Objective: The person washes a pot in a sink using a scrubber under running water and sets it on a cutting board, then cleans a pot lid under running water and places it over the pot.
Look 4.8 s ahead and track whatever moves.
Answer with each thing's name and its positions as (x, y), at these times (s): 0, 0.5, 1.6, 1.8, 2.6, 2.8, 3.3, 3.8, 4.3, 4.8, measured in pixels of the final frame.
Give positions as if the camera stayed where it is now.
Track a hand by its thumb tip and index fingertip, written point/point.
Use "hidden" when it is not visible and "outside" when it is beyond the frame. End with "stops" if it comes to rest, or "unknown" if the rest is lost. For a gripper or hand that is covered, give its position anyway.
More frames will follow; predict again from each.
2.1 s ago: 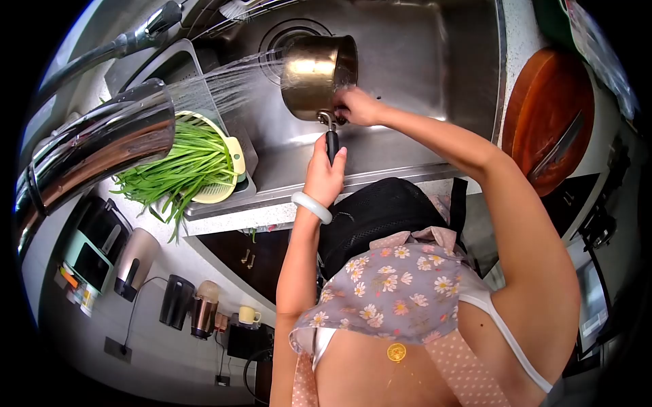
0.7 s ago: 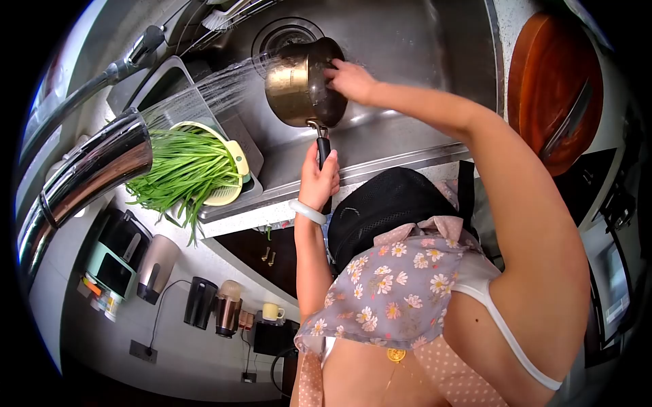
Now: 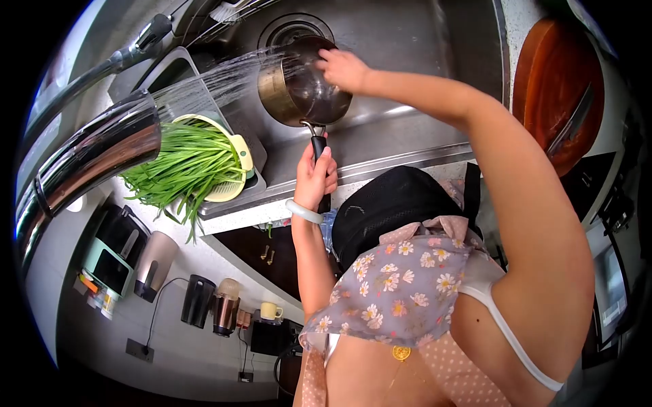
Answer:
steel saucepan with black handle: (304, 81) (299, 83) (303, 82) (293, 87) (305, 77) (305, 76) (305, 74) (315, 81) (320, 86) (309, 88)
steel wool scrubber: (320, 64) hidden (308, 123) (308, 110) (310, 63) (313, 60) (323, 50) (303, 87) (296, 74) (289, 61)
left hand: (330, 150)/(330, 136) (326, 151)/(326, 136) (320, 148)/(327, 139) (313, 148)/(323, 139) (324, 142)/(332, 136) (321, 142)/(331, 139) (330, 140)/(331, 142) (343, 146)/(331, 144) (340, 149)/(326, 147) (329, 143)/(316, 144)
right hand: (337, 85)/(333, 83) (325, 92)/(321, 90) (297, 123)/(293, 120) (308, 107)/(306, 103) (319, 81)/(318, 79) (297, 111)/(298, 109) (325, 37)/(319, 38) (319, 72)/(306, 70) (307, 94)/(291, 91) (302, 72)/(282, 70)

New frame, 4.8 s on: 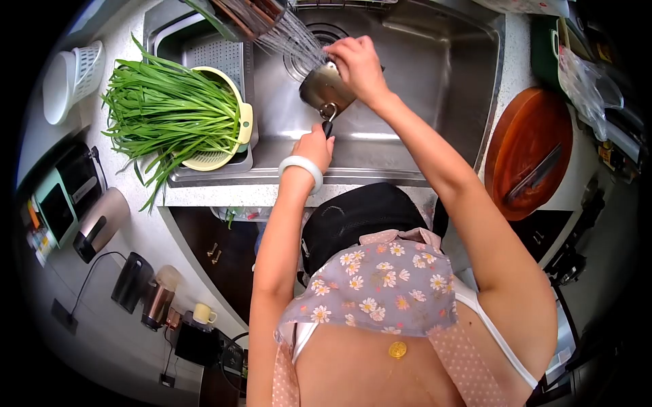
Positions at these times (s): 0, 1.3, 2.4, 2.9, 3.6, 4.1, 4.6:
steel saucepan with black handle: (331, 88) (333, 105) (327, 108) (338, 113) (368, 77) (370, 24) (350, 66)
steel wool scrubber: (330, 57) (319, 80) (302, 74) (327, 59) (385, 33) (351, 61) (333, 24)
left hand: (331, 140)/(317, 139) (317, 163)/(310, 152) (319, 169)/(309, 162) (314, 144)/(297, 157) (361, 67)/(365, 68) (321, 54)/(348, 46) (315, 74)/(336, 79)
right hand: (335, 71)/(322, 62) (338, 77)/(320, 71) (316, 82)/(302, 72) (332, 69)/(331, 67) (388, 43)/(382, 24) (361, 86)/(357, 55) (343, 48)/(342, 32)

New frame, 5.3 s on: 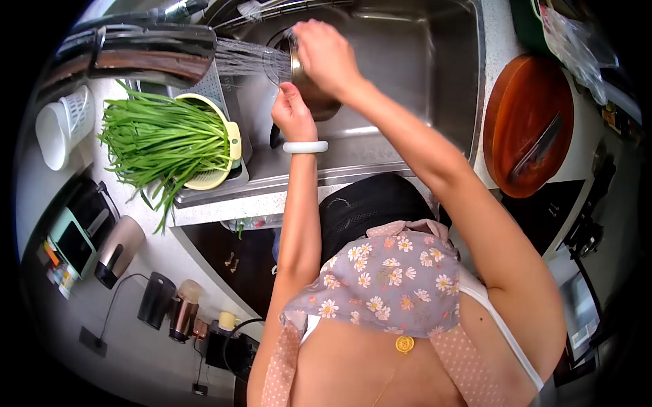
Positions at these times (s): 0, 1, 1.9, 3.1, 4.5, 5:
steel saucepan with black handle: (312, 77) (299, 88) (283, 90) (287, 92) (284, 102) (296, 85)
steel wool scrubber: (291, 36) (284, 39) (258, 74) (265, 102) (321, 120) (338, 60)
left hand: (282, 83)/(297, 103) (263, 92)/(280, 108) (227, 112)/(246, 101) (238, 121)/(251, 108) (243, 132)/(260, 121) (284, 116)/(293, 100)
right hand: (303, 54)/(296, 38) (297, 47)/(284, 38) (269, 88)/(259, 82) (289, 112)/(273, 101) (343, 126)/(326, 124) (324, 38)/(313, 47)

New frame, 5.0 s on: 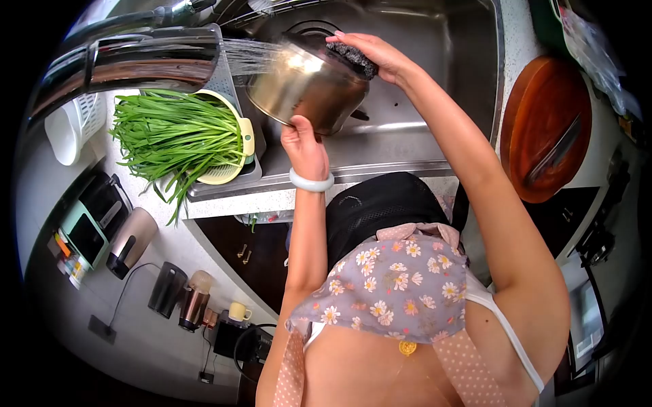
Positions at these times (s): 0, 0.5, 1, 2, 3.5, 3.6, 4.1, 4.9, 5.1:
steel saucepan with black handle: (309, 83) (295, 94) (294, 89) (307, 86) (326, 115) (329, 116) (314, 120) (312, 102) (304, 105)
steel wool scrubber: (352, 57) (347, 54) (306, 103) (311, 116) (416, 99) stops
left hand: (296, 115)/(305, 98) (251, 110)/(270, 91) (276, 102)/(294, 92) (282, 114)/(313, 113) (349, 141)/(338, 144) (362, 153)/(347, 155) (326, 170)/(311, 171) (293, 119)/(290, 116) (283, 109)/(283, 107)
right hand: (338, 34)/(327, 43) (344, 47)/(340, 36) (316, 98)/(317, 91) (312, 118)/(319, 115) (381, 52)/(386, 52) (360, 40)/(359, 55) (323, 31)/(329, 49) (352, 59)/(342, 68) (374, 69)/(379, 62)

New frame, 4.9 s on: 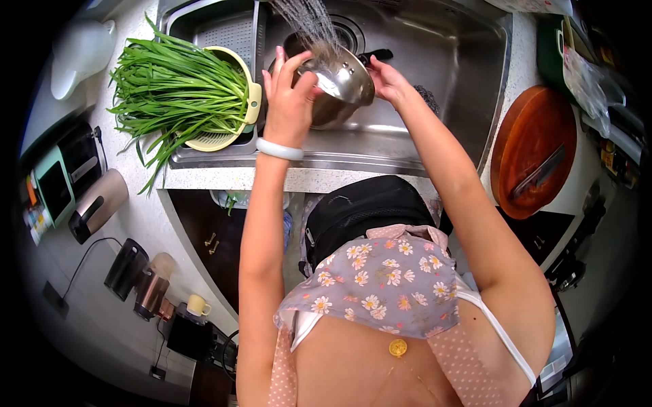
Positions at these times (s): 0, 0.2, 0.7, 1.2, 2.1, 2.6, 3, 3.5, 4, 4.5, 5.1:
steel saucepan with black handle: (327, 83) (328, 78) (326, 72) (322, 78) (310, 80) (331, 91) (314, 86) (313, 85) (319, 88) (320, 90) (330, 91)
steel wool scrubber: (426, 99) (426, 99) (416, 66) (370, 67) (333, 69) (349, 71) (343, 69) (343, 69) (350, 70) (350, 68) (344, 86)
left hand: (315, 88)/(314, 83) (306, 78)/(306, 75) (314, 83)/(307, 79) (303, 67)/(300, 66) (308, 68)/(305, 42) (314, 71)/(314, 52) (314, 70)/(311, 46) (309, 70)/(307, 47) (316, 72)/(313, 52) (313, 78)/(313, 52) (306, 90)/(308, 60)
right hand: (369, 57)/(356, 64) (386, 71)/(391, 66) (407, 71)/(409, 59) (369, 75)/(366, 64) (348, 84)/(344, 82) (368, 93)/(363, 92) (361, 88)/(357, 90) (360, 83)/(351, 83) (370, 85)/(356, 86) (368, 83)/(360, 83) (360, 99)/(360, 98)

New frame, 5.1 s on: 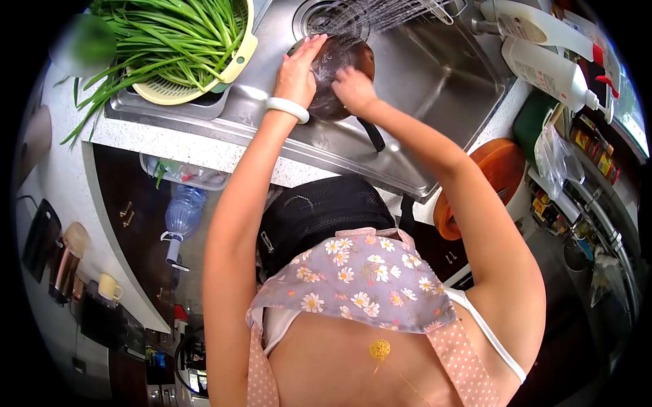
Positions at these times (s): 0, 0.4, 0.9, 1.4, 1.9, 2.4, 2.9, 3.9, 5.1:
steel saucepan with black handle: (331, 77) (330, 81) (331, 84) (324, 83) (326, 69) (357, 37) (365, 39) (393, 54) (394, 47)
steel wool scrubber: (334, 75) (331, 74) (369, 79) (406, 87) (419, 107) stops
left hand: (304, 66)/(326, 36) (291, 76)/(314, 41) (286, 78)/(305, 45) (282, 65)/(289, 50) (276, 55)/(279, 49) (319, 50)/(323, 49) (330, 17)/(351, 14) (341, 64)/(332, 28) (402, 9)/outside
right hand: (341, 93)/(340, 91) (332, 95)/(330, 94) (297, 99)/(297, 97) (404, 90)/(404, 85) (358, 115)/(362, 124) (380, 116)/(395, 115) (434, 102)/(438, 96) (394, 121)/(389, 136) (402, 121)/(396, 143)

